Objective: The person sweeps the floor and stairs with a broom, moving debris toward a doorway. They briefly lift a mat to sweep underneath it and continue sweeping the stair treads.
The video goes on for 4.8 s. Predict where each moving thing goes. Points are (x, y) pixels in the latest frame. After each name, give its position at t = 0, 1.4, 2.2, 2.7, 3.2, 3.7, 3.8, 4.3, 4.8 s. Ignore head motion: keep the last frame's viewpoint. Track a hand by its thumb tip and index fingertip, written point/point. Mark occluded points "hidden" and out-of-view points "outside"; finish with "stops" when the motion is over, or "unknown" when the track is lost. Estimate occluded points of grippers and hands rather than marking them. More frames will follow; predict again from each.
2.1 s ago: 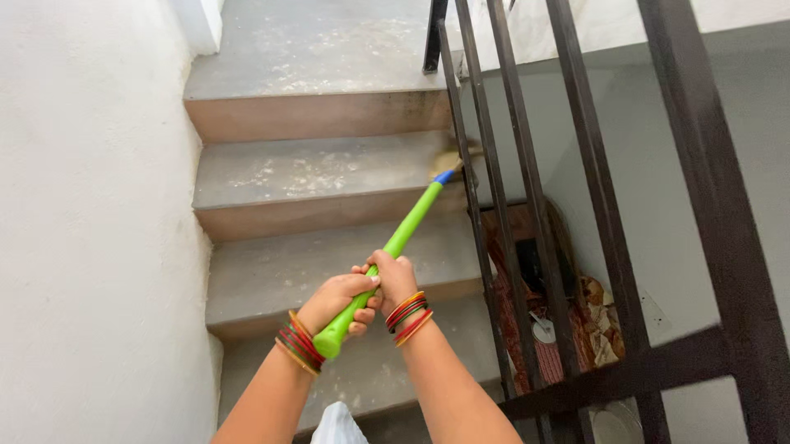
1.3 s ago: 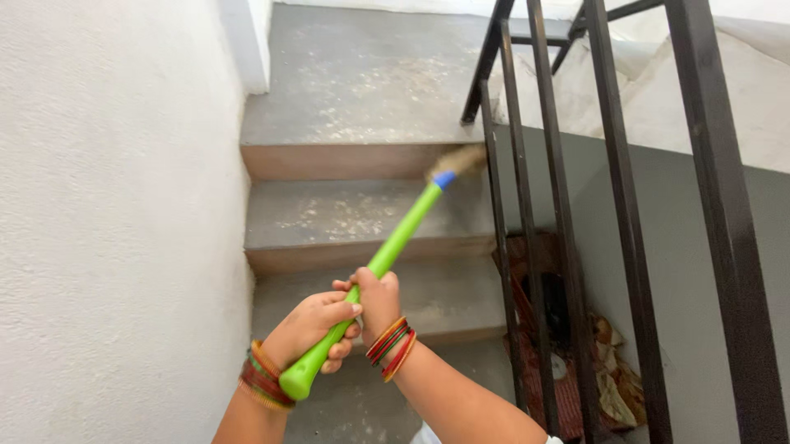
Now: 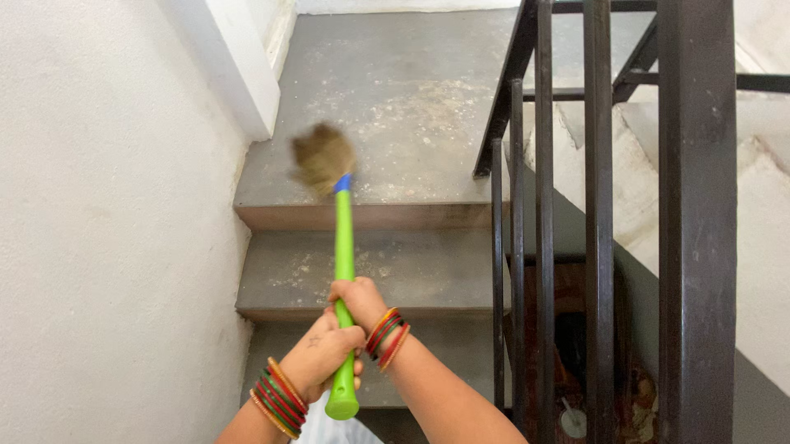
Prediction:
grass broom with green handle: (344, 241) (310, 14) outside outside outside outside outside outside outside
left hand: (364, 334)/(358, 325) (272, 78)/(286, 93) outside outside outside outside outside outside outside
right hand: (332, 288)/(333, 295) (295, 78)/(297, 81) (342, 17)/(348, 17) outside/(310, 2) outside outside outside outside outside

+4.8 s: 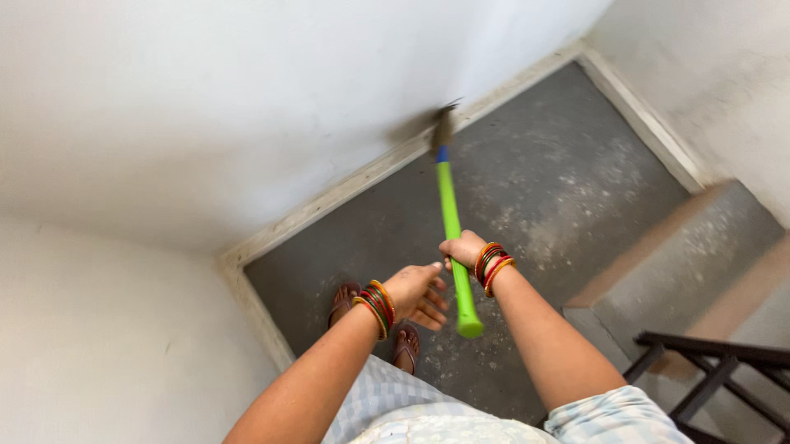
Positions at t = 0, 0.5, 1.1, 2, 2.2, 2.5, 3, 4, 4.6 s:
grass broom with green handle: (448, 200) (424, 186) (529, 116) (645, 3) (634, 2) (691, 50) (783, 121) outside outside
left hand: (435, 266)/(440, 290) (368, 189)/(370, 206) (492, 141)/(485, 155) (580, 40)/(569, 57) (609, 21)/(597, 39) (644, 28)/(628, 46) (709, 62)/(685, 75) outside outside
right hand: (439, 251)/(442, 257) (451, 219)/(457, 224) (536, 153)/(537, 160) (622, 35)/(620, 44) (625, 29)/(621, 38) (670, 72)/(667, 78) (751, 137)/(743, 142) outside outside

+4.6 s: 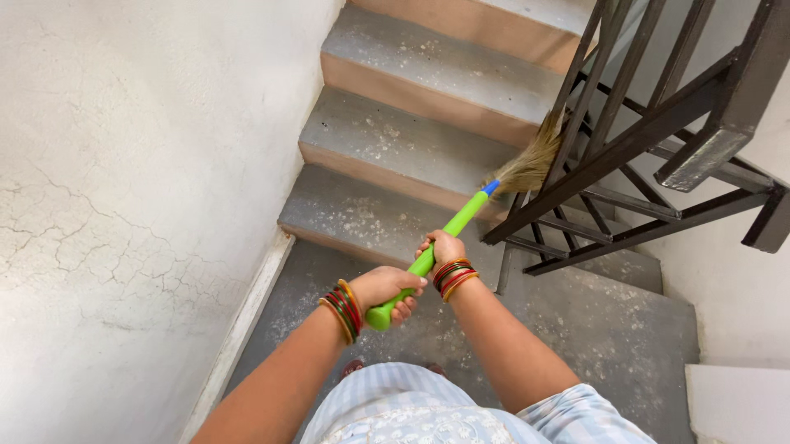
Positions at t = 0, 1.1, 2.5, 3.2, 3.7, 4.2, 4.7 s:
grass broom with green handle: (462, 218) (313, 176) (343, 99) (464, 88) outside outside outside
left hand: (425, 281)/(414, 292) (296, 279)/(292, 284) (361, 213)/(346, 221) (392, 122)/(389, 121) (368, 49)/(357, 51) outside outside
right hand: (428, 231)/(429, 234) (287, 217)/(288, 224) (316, 149)/(320, 158) (430, 115)/(429, 119) outside outside outside

